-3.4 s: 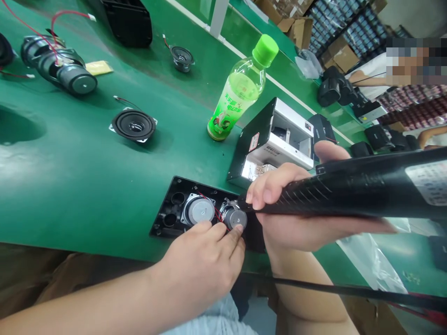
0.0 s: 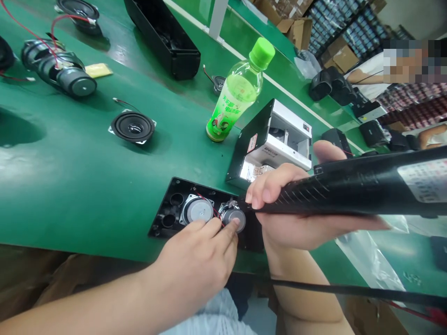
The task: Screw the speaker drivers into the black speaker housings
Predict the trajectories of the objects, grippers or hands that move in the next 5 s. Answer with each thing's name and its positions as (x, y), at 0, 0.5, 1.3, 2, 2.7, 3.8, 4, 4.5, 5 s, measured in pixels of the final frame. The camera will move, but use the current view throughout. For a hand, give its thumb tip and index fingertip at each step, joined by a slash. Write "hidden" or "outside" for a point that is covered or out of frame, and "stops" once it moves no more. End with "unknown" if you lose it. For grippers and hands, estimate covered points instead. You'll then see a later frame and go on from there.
black electric screwdriver: (356, 186) (332, 181) (330, 175) outside (413, 320) hidden hidden outside outside
black speaker housing with two drivers: (207, 215) (206, 214) (209, 212) (211, 213) (216, 211) (214, 210) (215, 212) (216, 214) (209, 216)
left hand: (229, 247)/(237, 232) (230, 244)/(236, 231) (231, 245)/(231, 237) (220, 221)/(219, 228) (223, 215)/(222, 227) (219, 217)/(219, 229) (225, 222)/(220, 233) (219, 225)/(222, 235) (197, 223)/(203, 208)

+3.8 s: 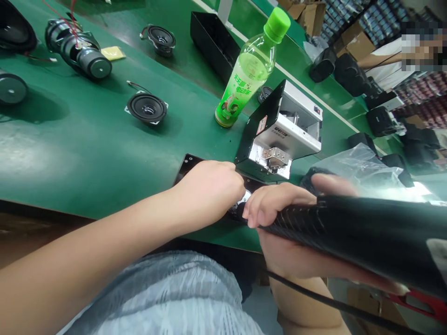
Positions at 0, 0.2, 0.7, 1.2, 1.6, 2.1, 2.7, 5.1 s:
black electric screwdriver: (378, 263) (370, 267) (376, 272) outside outside outside (372, 117) hidden
left hand: (227, 196)/(227, 207) (232, 201)/(227, 210) (227, 202)/(230, 211) (206, 201)/(212, 187) (197, 199)/(204, 188) (202, 195)/(207, 187) stops

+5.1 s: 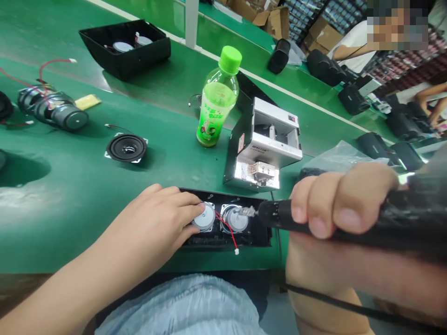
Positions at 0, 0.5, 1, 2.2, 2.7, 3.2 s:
black electric screwdriver: hidden (301, 234) (284, 228) (287, 240) hidden hidden
left hand: (198, 222)/(204, 213) (198, 224)/(203, 219) (198, 225)/(203, 218) (197, 227)/(201, 224) (196, 227)/(203, 218) (197, 223)/(195, 223)

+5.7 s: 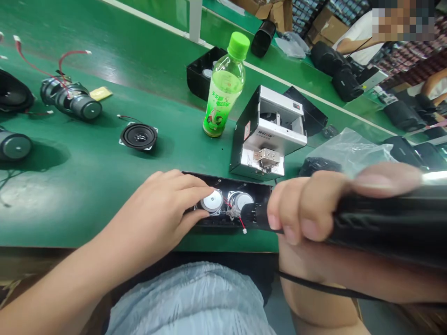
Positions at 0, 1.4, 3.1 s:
black speaker housing with two drivers: (221, 202) (219, 205) (238, 206)
left hand: (209, 210)/(217, 195) (207, 210)/(211, 203) (219, 205)/(229, 198)

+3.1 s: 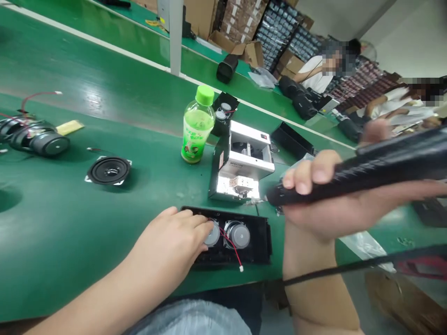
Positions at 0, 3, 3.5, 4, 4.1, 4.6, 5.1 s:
black electric screwdriver: hidden hidden hidden (241, 185) (245, 180) (257, 177) (323, 156)
left hand: (199, 238)/(209, 229) (216, 246)/(215, 239) (214, 256)/(218, 247) (214, 258)/(219, 248) (213, 257)/(218, 249) (217, 257)/(216, 251) (206, 250)/(191, 205)

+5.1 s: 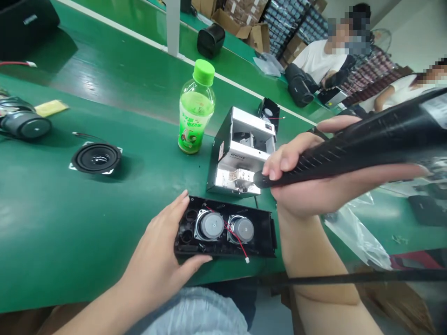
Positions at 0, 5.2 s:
black electric screwdriver: (356, 144) outside
black speaker housing with two drivers: (223, 228) (230, 85)
left hand: (201, 245)/(186, 198) (139, 246)/(178, 200)

